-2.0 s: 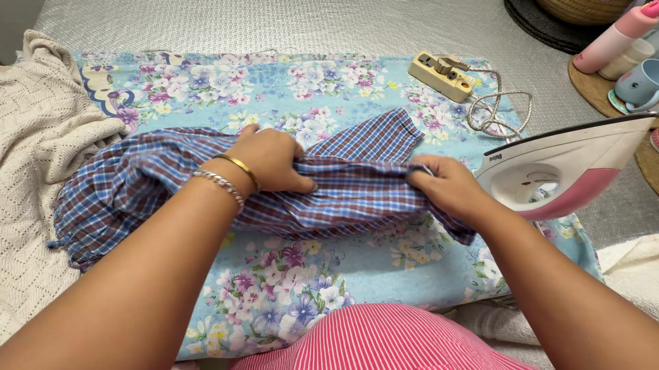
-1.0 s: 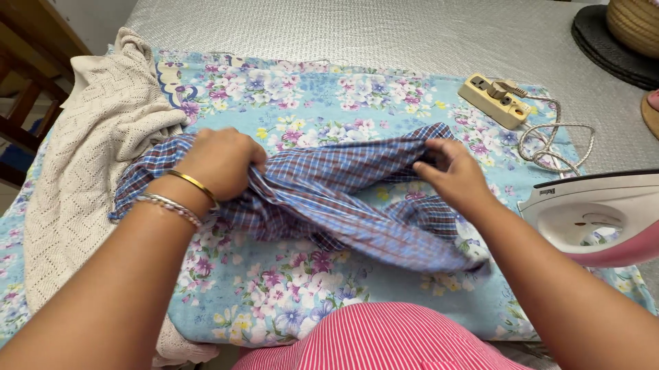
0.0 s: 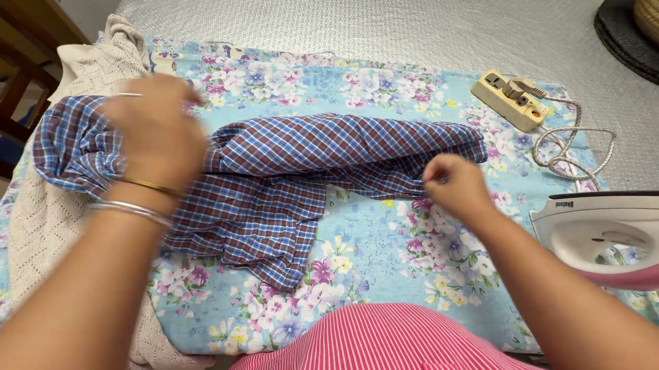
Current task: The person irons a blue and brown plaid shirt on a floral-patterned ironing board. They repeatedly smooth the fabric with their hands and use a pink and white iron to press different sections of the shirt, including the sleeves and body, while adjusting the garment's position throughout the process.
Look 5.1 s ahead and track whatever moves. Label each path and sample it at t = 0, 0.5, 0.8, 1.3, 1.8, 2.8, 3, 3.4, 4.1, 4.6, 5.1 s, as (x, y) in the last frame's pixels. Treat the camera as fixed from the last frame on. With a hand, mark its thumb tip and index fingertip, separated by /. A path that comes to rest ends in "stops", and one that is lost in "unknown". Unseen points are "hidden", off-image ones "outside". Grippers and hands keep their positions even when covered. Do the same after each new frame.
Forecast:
blue and brown plaid garment: (257, 180) (241, 178) (241, 173) (271, 144) (250, 97) (272, 161) (286, 156) (282, 168) (286, 169) (284, 172) (274, 176)
pink and white iron: (602, 236) (602, 236) (602, 236) (602, 236) (602, 236) (602, 236) (602, 236) (602, 236) (602, 236) (623, 209) (477, 258)
left hand: (184, 120)/(197, 113) (339, 200)/(339, 184) (299, 176)/(301, 148) (131, 100)/(97, 77) (106, 89)/(102, 70) (286, 240)/(294, 214) (271, 199)/(282, 194) (264, 220)/(267, 224) (297, 239)/(301, 231) (299, 244)/(303, 234) (298, 245)/(303, 237)
right hand: (430, 184)/(429, 177) (432, 195)/(436, 186) (488, 145)/(477, 131) (510, 96)/(505, 103) (523, 123)/(515, 101) (502, 205)/(516, 211) (538, 210)/(545, 195) (519, 255)/(527, 232) (539, 268)/(555, 273) (611, 217)/(623, 210) (475, 202)/(477, 201)

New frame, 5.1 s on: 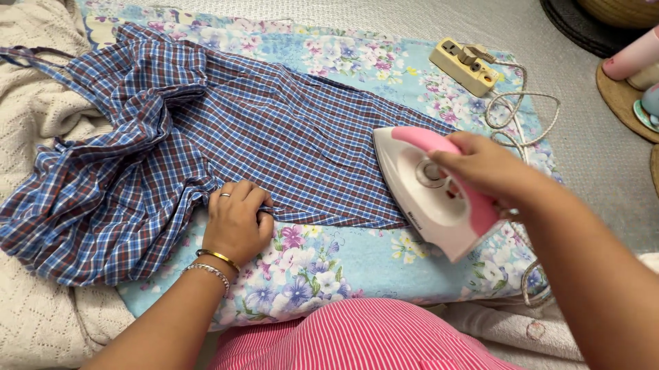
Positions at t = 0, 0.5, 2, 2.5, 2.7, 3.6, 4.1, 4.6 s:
blue and brown plaid garment: (232, 144) (228, 145) (225, 148) (223, 143) (221, 141) (211, 144) (211, 144) (204, 145)
pink and white iron: (432, 190) (424, 179) (504, 194) (407, 201) (383, 171) (333, 119) (311, 193) (284, 199)
left hand: (264, 214)/(267, 205) (263, 215)/(264, 209) (261, 217)/(262, 212) (262, 216)/(262, 211) (262, 215)/(261, 210) (258, 215)/(258, 213) (258, 216)/(255, 211) (252, 217)/(249, 210)
right hand: (432, 154)/(435, 155) (421, 146)/(437, 135) (512, 157)/(534, 153) (405, 160)/(415, 152) (384, 130)/(396, 120) (332, 81)/(347, 75) (319, 171)/(324, 156) (301, 186)/(292, 164)

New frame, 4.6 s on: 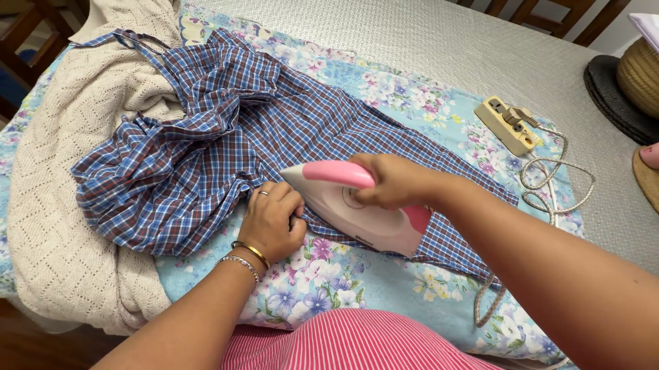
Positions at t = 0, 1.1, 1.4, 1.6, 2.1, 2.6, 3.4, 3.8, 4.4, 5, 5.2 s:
blue and brown plaid garment: (273, 144) (269, 139) (274, 139) (272, 138) (278, 143) (288, 151) (290, 152) (291, 152) (284, 148) (278, 143) (277, 142)
pink and white iron: (355, 206) (419, 202) (412, 180) (414, 176) (452, 191) (499, 236) (532, 253) (546, 271) (461, 217) (418, 158) (414, 164)
left hand: (295, 218)/(295, 211) (302, 212)/(306, 184) (303, 212)/(304, 185) (302, 212)/(303, 185) (302, 213)/(304, 187) (360, 227)/(354, 186) (362, 230)/(353, 188) (361, 230)/(353, 189) (349, 234)/(344, 195) stops
right hand: (351, 201)/(345, 179) (420, 193)/(419, 172) (414, 169)/(420, 153) (416, 166)/(425, 147) (454, 179)/(466, 165) (499, 223)/(516, 214) (536, 241)/(555, 238) (553, 260)/(568, 256) (466, 185)/(462, 185) (419, 124)/(425, 107) (413, 128)/(413, 111)

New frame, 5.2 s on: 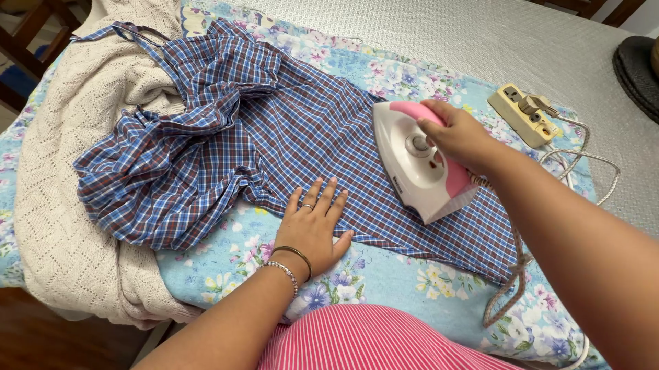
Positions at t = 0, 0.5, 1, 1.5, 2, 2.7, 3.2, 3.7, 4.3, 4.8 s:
blue and brown plaid garment: (276, 139) (273, 139) (268, 137) (258, 128) (267, 135) (283, 137) (289, 138) (287, 138) (290, 141) (291, 142)
pink and white iron: (420, 159) (398, 145) (384, 207) (334, 190) (353, 218) (445, 222) (480, 226) (503, 231) (534, 240) (550, 246)
left hand: (349, 233)/(344, 193) (347, 233)/(339, 192) (322, 218)/(297, 174) (288, 209)/(252, 169) (292, 212)/(262, 168) (344, 217)/(335, 177) stops
right hand: (418, 122)/(419, 104) (393, 110)/(397, 89) (376, 185)/(365, 154) (321, 171)/(310, 140) (344, 209)/(327, 169) (436, 196)/(442, 164) (480, 196)/(488, 171) (504, 198)/(511, 176) (538, 207)/(549, 187) (557, 214)/(567, 195)

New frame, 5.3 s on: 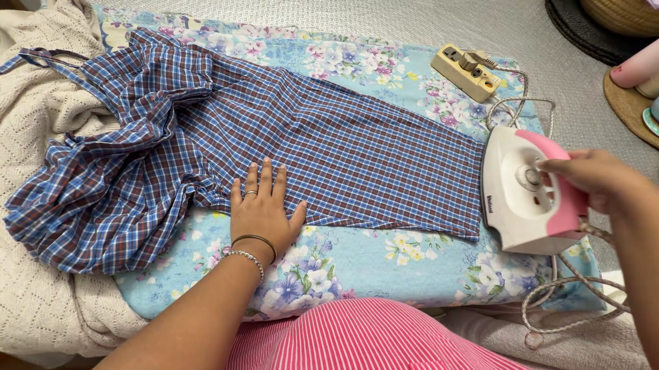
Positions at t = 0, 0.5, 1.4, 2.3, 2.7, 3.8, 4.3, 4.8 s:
blue and brown plaid garment: (229, 142) (232, 142) (235, 145) (302, 202) (316, 207) (294, 205) (320, 201) (325, 189)
pink and white iron: (530, 190) (585, 139) (577, 146) stops
left hand: (302, 203)/(282, 167) (301, 204)/(281, 167) (291, 221)/(283, 176) (335, 267)/(336, 260) (316, 217)/(309, 193) (256, 117)/(225, 103) (284, 104)/(259, 90) (323, 82)/(307, 42)
right hand: (543, 165)/(549, 168) (582, 165)/(611, 129) (477, 203)/(511, 198) (600, 283)/(623, 280) (514, 243)/(555, 216) (432, 166)/(440, 157) (449, 161)/(455, 160) (454, 155)/(473, 137)

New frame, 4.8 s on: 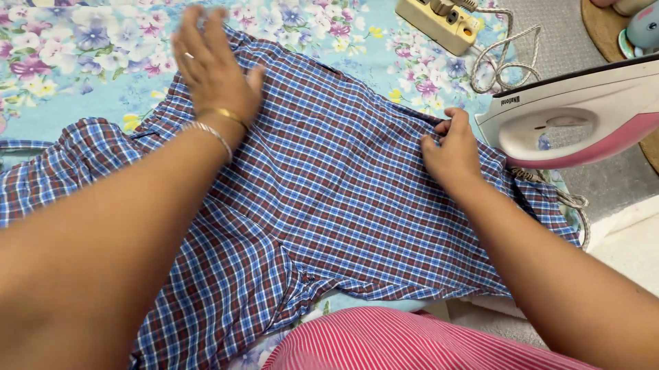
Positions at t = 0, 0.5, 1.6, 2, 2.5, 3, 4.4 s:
blue and brown plaid garment: (288, 200) (294, 212) (246, 205) (231, 204) (222, 204) (218, 205) (223, 209)
pink and white iron: (561, 118) (561, 118) (519, 18) (347, 200) (316, 195) (287, 183) (288, 156)
left hand: (261, 67)/(227, 14) (314, 167)/(295, 117) (227, 214)/(179, 180) (226, 216)/(177, 182) (227, 217)/(179, 181) (225, 217)/(177, 182) (219, 219)/(186, 180)
right hand: (426, 137)/(446, 115) (433, 201)/(464, 172) (521, 77)/(543, 37) (327, 199)/(342, 171) (286, 179)/(285, 150) (243, 164)/(253, 138) (256, 127)/(268, 93)

